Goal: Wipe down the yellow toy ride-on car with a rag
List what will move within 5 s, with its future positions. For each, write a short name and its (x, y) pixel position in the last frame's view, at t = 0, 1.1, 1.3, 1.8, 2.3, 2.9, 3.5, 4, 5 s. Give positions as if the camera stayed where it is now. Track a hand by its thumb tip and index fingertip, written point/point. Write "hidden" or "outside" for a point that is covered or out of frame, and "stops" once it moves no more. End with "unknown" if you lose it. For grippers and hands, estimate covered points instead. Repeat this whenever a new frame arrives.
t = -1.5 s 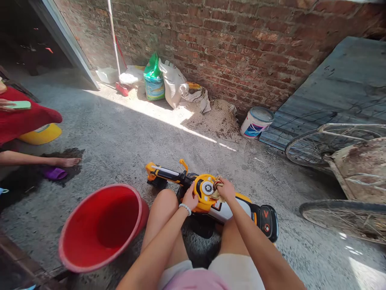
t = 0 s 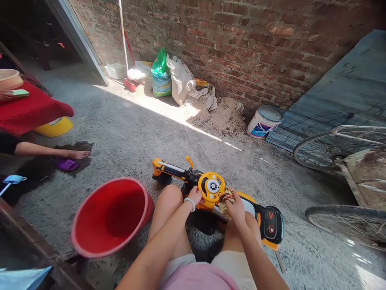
patterned beige rag: (226, 201) (218, 193) (225, 189) (188, 176) (185, 180) (184, 183) (183, 203) (157, 173) (177, 196)
left hand: (203, 190)/(203, 189) (204, 191)/(203, 190) (192, 188)/(190, 181) (178, 181)/(184, 169) (176, 180)/(183, 170) (176, 181)/(183, 169) (179, 180)/(176, 167) (157, 163)/(157, 164) (176, 190)/(181, 187)
right hand: (226, 200)/(226, 192) (220, 197)/(217, 189) (226, 190)/(224, 185) (193, 186)/(190, 174) (190, 176)/(188, 172) (187, 191)/(191, 177) (191, 208)/(184, 194) (184, 181)/(187, 165) (186, 176)/(183, 172)

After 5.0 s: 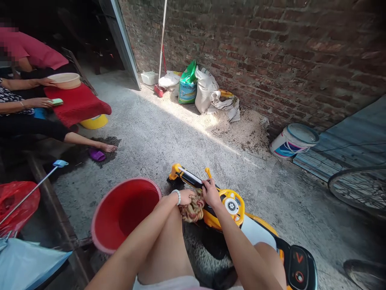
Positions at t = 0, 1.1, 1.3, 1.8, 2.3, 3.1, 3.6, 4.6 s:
patterned beige rag: (192, 206) (196, 180) (175, 165) (202, 187) (203, 161) (206, 172) (222, 197) (231, 201)
left hand: (192, 200)/(197, 198) (189, 181)/(195, 177) (179, 175)/(183, 168) (199, 186)/(202, 183) (203, 165)/(205, 160) (204, 171)/(205, 170) unknown
right hand: (204, 186)/(200, 182) (203, 188)/(204, 178) (201, 189)/(207, 181) (202, 188)/(203, 180) (208, 198)/(207, 191) (211, 198)/(209, 196) (226, 193)/(223, 188) (234, 194)/(236, 191)

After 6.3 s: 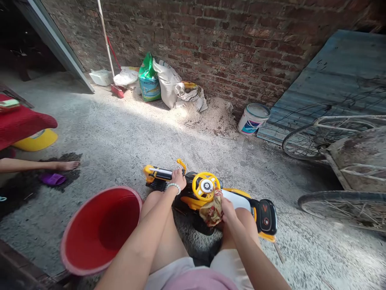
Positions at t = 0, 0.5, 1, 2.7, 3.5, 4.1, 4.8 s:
patterned beige rag: (212, 211) (219, 197) (210, 178) hidden (210, 172) (215, 202) (217, 194)
right hand: (217, 191)/(215, 195) (217, 194)/(220, 192) (197, 180)/(197, 178) unknown

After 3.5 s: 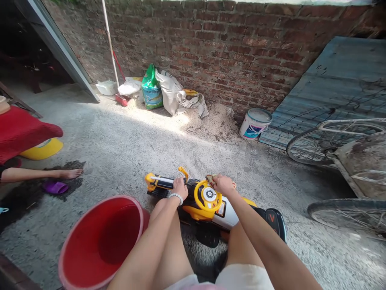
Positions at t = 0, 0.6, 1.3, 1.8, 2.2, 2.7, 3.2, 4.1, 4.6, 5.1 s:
patterned beige rag: (213, 180) (219, 213) (221, 204) (218, 200) (204, 183) (222, 192) (219, 196) (222, 196) (223, 196) (217, 191)
right hand: (216, 185)/(215, 183) (216, 210)/(220, 207) (220, 209)/(220, 205) (225, 202)/(223, 198) (208, 186)/(206, 185) (220, 195)/(222, 190) (220, 196)/(222, 197) (220, 197)/(222, 200) (223, 192)/(222, 195) (219, 189)/(220, 190)

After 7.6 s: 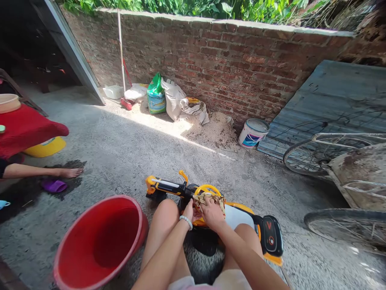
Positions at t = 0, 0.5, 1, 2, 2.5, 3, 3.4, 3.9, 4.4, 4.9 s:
patterned beige rag: (209, 202) (220, 189) (212, 219) (221, 201) (209, 201) (206, 198) (212, 199) (208, 195) (211, 216) (207, 201)
left hand: (192, 198)/(199, 202) (199, 204)/(200, 205) (200, 204)/(200, 204) (200, 203)/(200, 205) (200, 202)/(200, 205) (199, 201)/(200, 204) (199, 203)/(199, 205) (197, 204)/(200, 205) (199, 203)/(200, 205) (200, 202)/(199, 205)
right hand: (202, 210)/(201, 208) (220, 193)/(218, 188) (210, 225)/(210, 215) (219, 206)/(218, 203) (209, 207)/(206, 199) (205, 203)/(205, 201) (216, 206)/(214, 204) (207, 199)/(205, 195) (209, 206)/(210, 208) (202, 205)/(202, 201)

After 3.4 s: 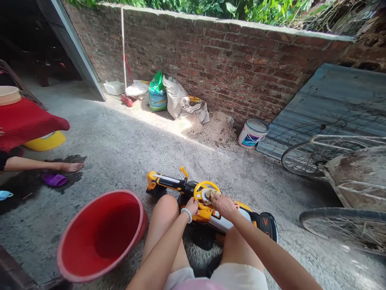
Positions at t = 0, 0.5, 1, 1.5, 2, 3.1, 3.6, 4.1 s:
patterned beige rag: (212, 196) (208, 192) (211, 212) (206, 197) (214, 199) hidden (208, 224) hidden
left hand: (199, 199)/(199, 201) (197, 200)/(200, 201) (199, 199)/(200, 201) (199, 199)/(199, 201) (198, 200)/(200, 201) (200, 200)/(198, 200) (198, 199)/(197, 199) (193, 202)/(197, 189)
right hand: (216, 202)/(214, 201) (207, 196)/(205, 192) (209, 202)/(209, 204) (202, 201)/(202, 198) (214, 204)/(213, 201) unknown

